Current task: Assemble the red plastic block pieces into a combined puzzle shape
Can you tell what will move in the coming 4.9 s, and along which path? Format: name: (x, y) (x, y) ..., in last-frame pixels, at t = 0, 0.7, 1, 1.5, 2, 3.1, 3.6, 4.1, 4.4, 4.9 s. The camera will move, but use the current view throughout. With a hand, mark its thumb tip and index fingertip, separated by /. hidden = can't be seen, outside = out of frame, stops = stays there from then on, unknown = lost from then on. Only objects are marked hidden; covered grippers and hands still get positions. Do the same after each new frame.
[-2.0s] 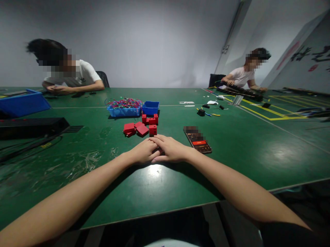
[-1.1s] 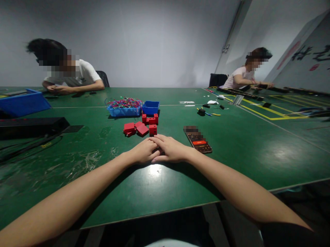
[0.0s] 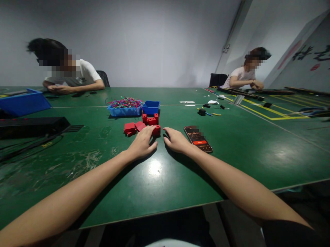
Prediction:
red U-shaped plastic block: (156, 132) (157, 134) (158, 134) (157, 134) (160, 136) stops
left hand: (156, 142)/(157, 127) (158, 143)/(160, 134) (159, 142)/(159, 136) (159, 143)/(159, 137) (161, 147)/(161, 141) (158, 139)/(153, 141) stops
right hand: (165, 138)/(162, 130) (161, 142)/(160, 137) (162, 142)/(160, 136) (163, 136)/(160, 132) (160, 135)/(161, 128) (160, 137)/(158, 129) stops

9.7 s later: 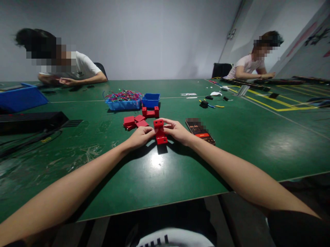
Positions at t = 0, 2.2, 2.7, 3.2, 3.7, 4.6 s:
left hand: (159, 131)/(155, 139) (159, 131)/(159, 137) (159, 131)/(156, 138) (158, 132)/(153, 140) (159, 131)/(156, 136) (159, 128)/(159, 126)

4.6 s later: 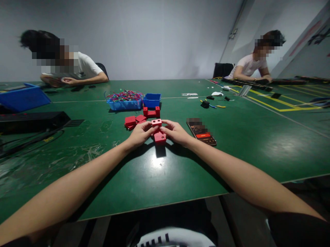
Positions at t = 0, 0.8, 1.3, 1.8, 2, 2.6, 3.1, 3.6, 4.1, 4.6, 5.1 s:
red U-shaped plastic block: (158, 132) (160, 132) (160, 134) (159, 137) (157, 137) (153, 132) (158, 129) (158, 126) (157, 125) (158, 125) (159, 131)
left hand: (160, 128)/(160, 126) (159, 129)/(160, 123) (160, 133)/(160, 125) (160, 135)/(160, 125) (159, 138)/(162, 126) (158, 126)/(156, 126) (161, 133)/(156, 122) (160, 130)/(155, 122) (159, 129)/(155, 124) (156, 128)/(155, 121) (160, 137)/(157, 127)
right hand: (159, 130)/(156, 123) (161, 131)/(159, 122) (161, 131)/(158, 124) (160, 131)/(158, 125) (158, 135)/(157, 125) (157, 139)/(154, 125) (163, 120)/(162, 122) (159, 125)/(160, 122) (162, 120)/(161, 125) (162, 119)/(161, 126) (162, 120)/(159, 128)

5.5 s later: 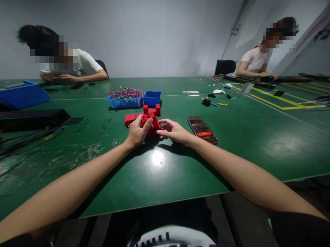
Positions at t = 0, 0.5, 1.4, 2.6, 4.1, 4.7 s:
red U-shaped plastic block: (152, 123) (152, 124) (155, 123) (158, 128) (159, 128) (159, 132)
left hand: (152, 119)/(150, 122) (150, 118)/(150, 122) (155, 123)/(155, 120) (157, 128)/(160, 124) (159, 131)/(161, 125) (160, 130)/(161, 134)
right hand: (157, 133)/(157, 125) (157, 134)/(158, 128) (159, 125)/(161, 133) (164, 120)/(161, 138) (162, 121)/(163, 138) (160, 125)/(162, 140)

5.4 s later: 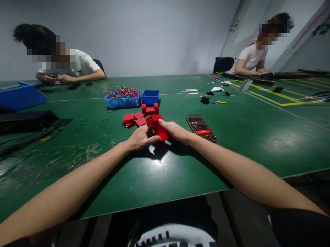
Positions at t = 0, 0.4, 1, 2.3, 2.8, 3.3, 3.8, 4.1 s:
left hand: (160, 136)/(160, 129) (161, 139)/(159, 129) (161, 137)/(160, 125) (161, 142)/(157, 114) (160, 138)/(152, 113) (162, 145)/(155, 116) stops
right hand: (158, 120)/(158, 135) (159, 119)/(157, 134) (160, 120)/(160, 134) (156, 130)/(154, 131) (156, 136)/(152, 126) (155, 136)/(152, 128) (156, 136)/(151, 130) (156, 137)/(152, 131)

